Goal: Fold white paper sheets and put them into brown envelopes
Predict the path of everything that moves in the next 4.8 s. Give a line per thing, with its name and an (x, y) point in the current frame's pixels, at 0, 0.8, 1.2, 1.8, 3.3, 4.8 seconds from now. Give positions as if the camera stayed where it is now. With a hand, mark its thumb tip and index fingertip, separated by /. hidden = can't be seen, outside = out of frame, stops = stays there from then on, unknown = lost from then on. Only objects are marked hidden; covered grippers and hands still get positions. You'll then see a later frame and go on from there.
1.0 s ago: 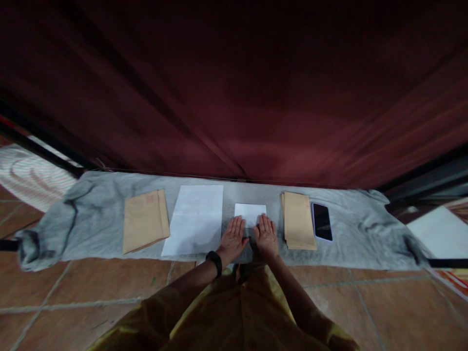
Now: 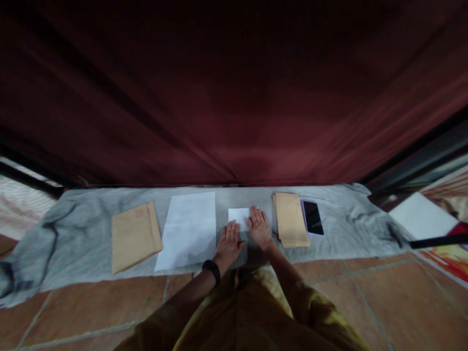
left hand: (241, 242)/(239, 225) (243, 230)/(240, 216) (236, 222)/(232, 207) (242, 242)/(244, 227) (240, 245)/(235, 227) (243, 224)/(240, 210)
right hand: (248, 220)/(250, 209) (247, 233)/(246, 221) (247, 233)/(246, 221) (248, 230)/(247, 220) (252, 228)/(254, 216) (251, 228)/(253, 216)

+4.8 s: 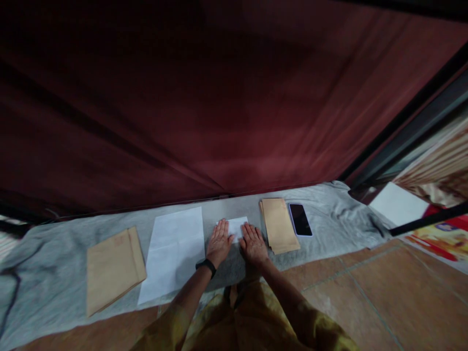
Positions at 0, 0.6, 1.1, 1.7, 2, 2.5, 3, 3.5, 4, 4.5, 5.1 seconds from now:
small folded white paper: (233, 231) (233, 231) (233, 231) (233, 231) (233, 231) (233, 229) (229, 226) (232, 238) stops
left hand: (232, 237)/(228, 223) (231, 246)/(229, 231) (235, 256)/(233, 240) (235, 256)/(233, 239) (235, 255)/(234, 239) (234, 249)/(232, 233) (223, 231)/(231, 233) (223, 246)/(220, 247) (220, 251)/(218, 248) (238, 260)/(234, 244) (236, 265)/(226, 245)
right hand: (241, 240)/(242, 227) (241, 240)/(242, 227) (232, 241)/(230, 231) (245, 230)/(248, 219) (248, 233)/(248, 227) (243, 231)/(244, 237) (246, 232)/(246, 232) (249, 241)/(248, 237) (237, 252)/(234, 241) (238, 257)/(233, 243) (241, 255)/(241, 240)

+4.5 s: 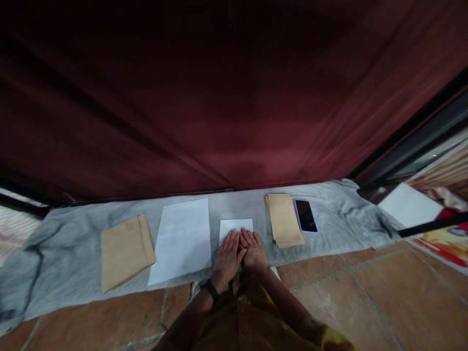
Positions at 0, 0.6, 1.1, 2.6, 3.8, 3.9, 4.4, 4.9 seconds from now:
left hand: (242, 250)/(239, 235) (239, 255)/(230, 236) (240, 247)/(240, 230) (231, 239)/(229, 224) (239, 250)/(239, 233) (239, 252)/(241, 236) stops
right hand: (242, 248)/(237, 235) (245, 246)/(245, 232) (248, 245)/(248, 232) (245, 235)/(246, 222) (245, 235)/(247, 222) (245, 236)/(247, 222) (246, 236)/(248, 223) (251, 236)/(253, 223)

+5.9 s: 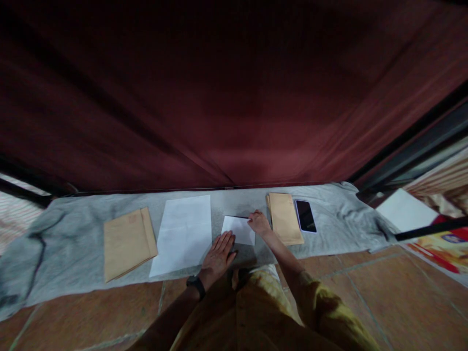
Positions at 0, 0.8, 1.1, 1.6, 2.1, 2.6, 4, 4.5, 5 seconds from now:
left hand: (234, 253)/(235, 238) (242, 244)/(242, 227) (231, 234)/(232, 231) (232, 237)/(230, 238) (229, 241)/(229, 237) (229, 240)/(226, 233) (240, 263)/(242, 244) stops

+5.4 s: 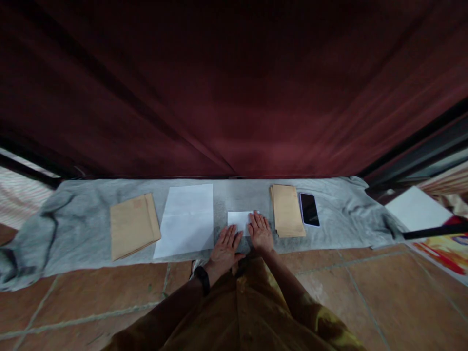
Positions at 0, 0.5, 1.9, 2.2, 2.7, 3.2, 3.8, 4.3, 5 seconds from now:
left hand: (244, 254)/(243, 232) (248, 234)/(248, 218) (235, 254)/(233, 234) (234, 252)/(233, 234) (233, 252)/(233, 234) (234, 252)/(233, 234) (238, 242)/(237, 231) (240, 234)/(242, 219) (239, 232)/(239, 217)

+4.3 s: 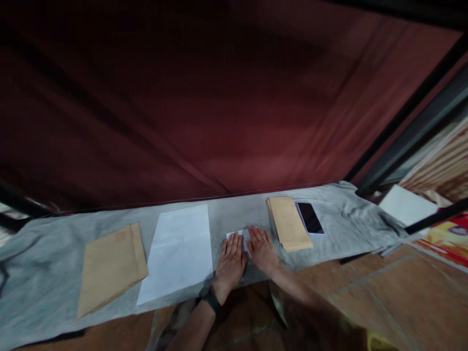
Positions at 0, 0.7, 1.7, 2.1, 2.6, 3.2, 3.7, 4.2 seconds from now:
small folded white paper: (243, 244) (243, 244) (243, 244) (243, 244) (247, 237) (251, 235) (250, 247) (247, 247)
left hand: (242, 255)/(243, 236) (241, 253)/(239, 235) (237, 250)/(230, 234) (247, 262)/(240, 242) (238, 244)/(227, 225) (231, 250)/(244, 239) (231, 261)/(244, 248) (242, 262)/(241, 241)
right hand: (247, 244)/(245, 232) (248, 251)/(247, 236) (259, 244)/(263, 230) (262, 241)/(263, 235) (261, 234)/(262, 235) (266, 235)/(263, 233) (273, 247)/(256, 242) (242, 257)/(240, 241)

